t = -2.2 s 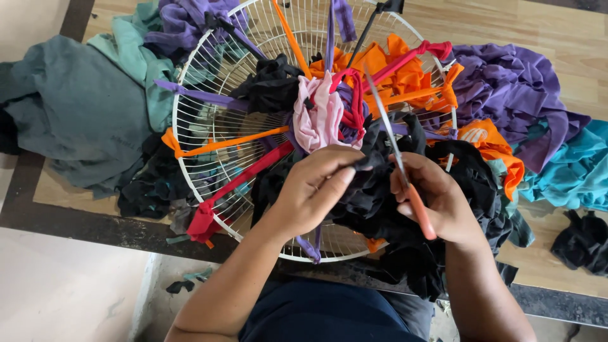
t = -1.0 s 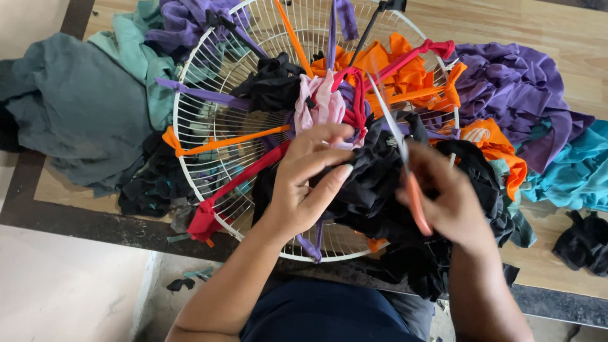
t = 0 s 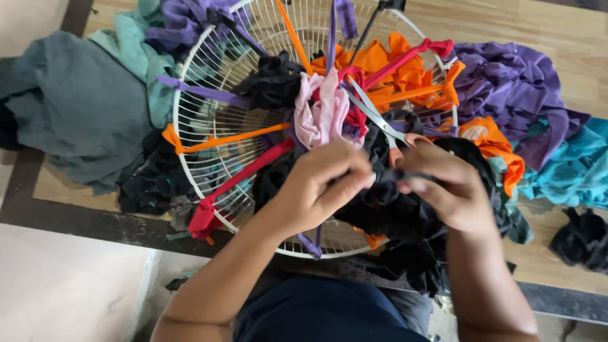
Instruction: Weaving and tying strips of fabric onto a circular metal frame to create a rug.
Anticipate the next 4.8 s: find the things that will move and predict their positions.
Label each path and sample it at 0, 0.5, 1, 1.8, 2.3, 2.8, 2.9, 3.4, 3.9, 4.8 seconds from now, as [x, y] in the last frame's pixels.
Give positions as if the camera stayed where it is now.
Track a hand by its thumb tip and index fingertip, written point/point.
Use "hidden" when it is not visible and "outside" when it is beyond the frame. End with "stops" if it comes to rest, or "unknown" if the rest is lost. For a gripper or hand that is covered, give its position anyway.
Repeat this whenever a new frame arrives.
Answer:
black fabric strip: [388, 177] [351, 138] [394, 125] [348, 172] [374, 147] [308, 141] [302, 143] [367, 146] [311, 136] [287, 142]
left hand: [372, 189]/[364, 184] [192, 85]/[217, 107] [214, 96]/[236, 119] [296, 117]/[303, 121] [369, 186]/[378, 164] [293, 120]/[304, 109] [297, 121]/[297, 110] [352, 172]/[355, 171] [308, 124]/[300, 107] [191, 98]/[231, 95]
right hand: [414, 189]/[404, 181] [449, 149]/[441, 126] [522, 111]/[508, 103] [390, 193]/[385, 173] [399, 128]/[399, 114] [339, 190]/[341, 170] [343, 208]/[341, 191] [400, 149]/[397, 132] [336, 198]/[335, 179] [394, 184]/[380, 167]

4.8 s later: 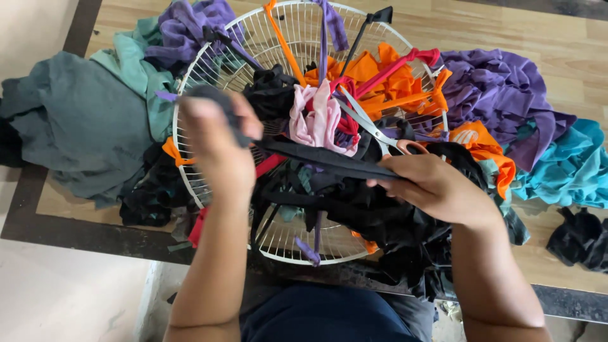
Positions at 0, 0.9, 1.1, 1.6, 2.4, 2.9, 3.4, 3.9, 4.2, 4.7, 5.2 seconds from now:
black fabric strip: [285, 148] [311, 125] [355, 173] [307, 119] [338, 146] [357, 168] [377, 207] [321, 164] [274, 132] [270, 125] [270, 131]
left hand: [192, 108]/[230, 105] [318, 118]/[293, 100] [376, 183]/[351, 120] [296, 91]/[321, 81] [376, 184]/[380, 153] [376, 193]/[353, 136] [403, 235]/[396, 196] [348, 174]/[346, 145] [268, 131]/[260, 94] [277, 135]/[252, 112] [379, 206]/[374, 180]
right hand: [391, 187]/[377, 171] [327, 201]/[337, 194] [382, 184]/[375, 163] [373, 168]/[357, 149] [401, 149]/[414, 141] [381, 211]/[372, 194] [392, 189]/[398, 184] [370, 181]/[356, 160] [426, 163]/[409, 150] [382, 184]/[378, 166] [405, 168]/[398, 156]

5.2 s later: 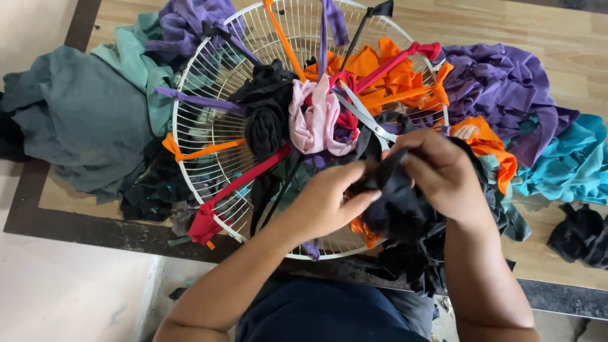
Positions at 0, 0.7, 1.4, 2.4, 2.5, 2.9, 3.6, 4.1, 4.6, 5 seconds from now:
black fabric strip: [388, 176] [313, 166] [340, 175] [362, 173] [347, 160] [341, 145] [308, 158] [297, 120] [361, 175] [318, 151]
left hand: [376, 203]/[371, 176] [264, 114]/[274, 128] [311, 155]/[315, 150] [367, 203]/[364, 188] [328, 169]/[331, 175] [370, 179]/[367, 154] [259, 125]/[276, 108] [242, 105]/[261, 104] [350, 157]/[361, 162] [286, 153]/[292, 145]
right hand: [402, 165]/[395, 153] [405, 214]/[385, 179] [377, 189]/[377, 181] [389, 176]/[379, 160] [404, 180]/[391, 161] [392, 175]/[384, 166] [400, 169]/[392, 167] [414, 161]/[403, 148] [399, 167]/[388, 159] [424, 162]/[420, 151]

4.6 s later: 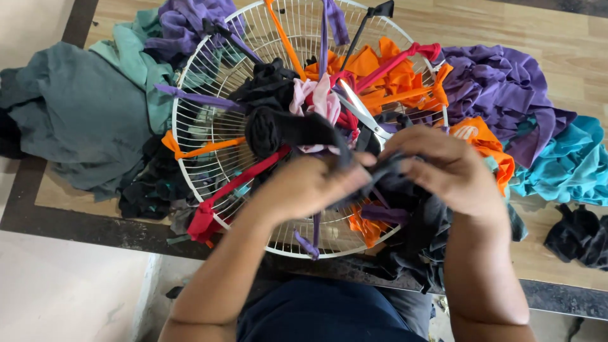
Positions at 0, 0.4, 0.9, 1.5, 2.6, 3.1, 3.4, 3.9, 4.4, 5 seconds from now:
orange-handled scissors: [381, 134] [381, 134] [381, 134] [381, 134] [381, 134] [381, 134] [379, 136] [397, 106] [335, 133] [357, 141]
black fabric strip: [361, 176] [319, 151] [365, 178] [354, 184] [347, 190] [343, 192] [337, 182] [328, 171] [336, 154] [337, 162]
left hand: [351, 157]/[360, 163] [287, 153]/[293, 145] [330, 182]/[298, 202] [316, 162]/[332, 150] [343, 169]/[330, 169] [346, 203]/[344, 187] [343, 182]/[340, 168] [332, 158]/[337, 152] [337, 145]/[338, 134] [337, 153]/[342, 139]
right hand: [399, 168]/[389, 159] [424, 163]/[420, 152] [419, 164]/[405, 157] [403, 188]/[390, 172] [366, 200]/[364, 186] [362, 202]/[354, 194] [383, 139]/[386, 130] [390, 126]/[396, 115] [363, 164]/[352, 134] [367, 171]/[370, 135]

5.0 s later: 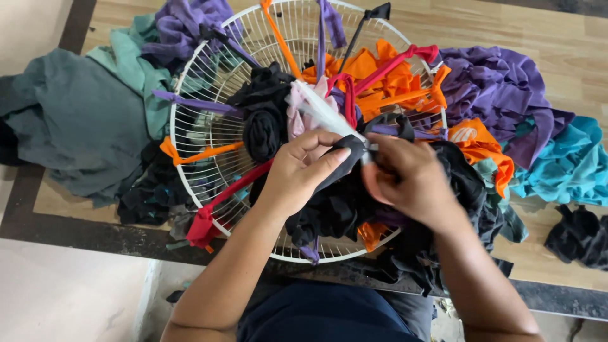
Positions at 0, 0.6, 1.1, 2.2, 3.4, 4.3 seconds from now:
orange-handled scissors: [361, 143] [392, 169] [393, 169] [403, 138] [381, 136] [381, 136]
black fabric strip: [340, 163] [332, 167] [335, 165] [348, 171] [359, 156] [375, 190]
left hand: [341, 154]/[345, 140] [334, 149]/[337, 139] [336, 146]/[337, 144] [341, 160]/[346, 152] [361, 173]/[356, 164] [383, 200]/[369, 180]
right hand: [371, 172]/[374, 136] [410, 211]/[391, 159] [404, 205]/[387, 162] [400, 169]/[399, 142] [388, 171]/[393, 165] [391, 192]/[385, 188]

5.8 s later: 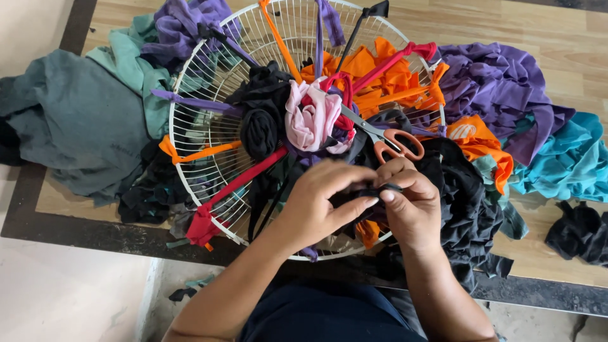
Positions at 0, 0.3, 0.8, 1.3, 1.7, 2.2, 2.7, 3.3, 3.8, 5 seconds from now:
orange-handled scissors: [375, 132] [375, 132] [375, 132] [375, 132] [375, 132] [375, 132] [375, 132] [375, 132] [375, 132] [406, 131]
black fabric strip: [371, 192] [379, 192] [370, 194] [378, 184] [378, 179] [378, 180] [380, 181] [376, 181] [375, 190] [354, 154]
left hand: [369, 203]/[365, 170] [374, 203]/[369, 192] [374, 202]/[366, 189] [369, 192]/[366, 180] [367, 186]/[363, 176] [367, 186]/[365, 175] [368, 189]/[373, 176] [364, 189]/[364, 176] [370, 202]/[368, 185] [344, 164]/[346, 154]
right hand: [387, 195]/[389, 192] [396, 192]/[393, 187] [388, 189]/[389, 184] [382, 191]/[384, 182] [380, 188]/[386, 179] [381, 190]/[387, 182] [382, 189]/[385, 183] [388, 190]/[387, 180] [380, 190]/[385, 190] [404, 176]/[413, 137]

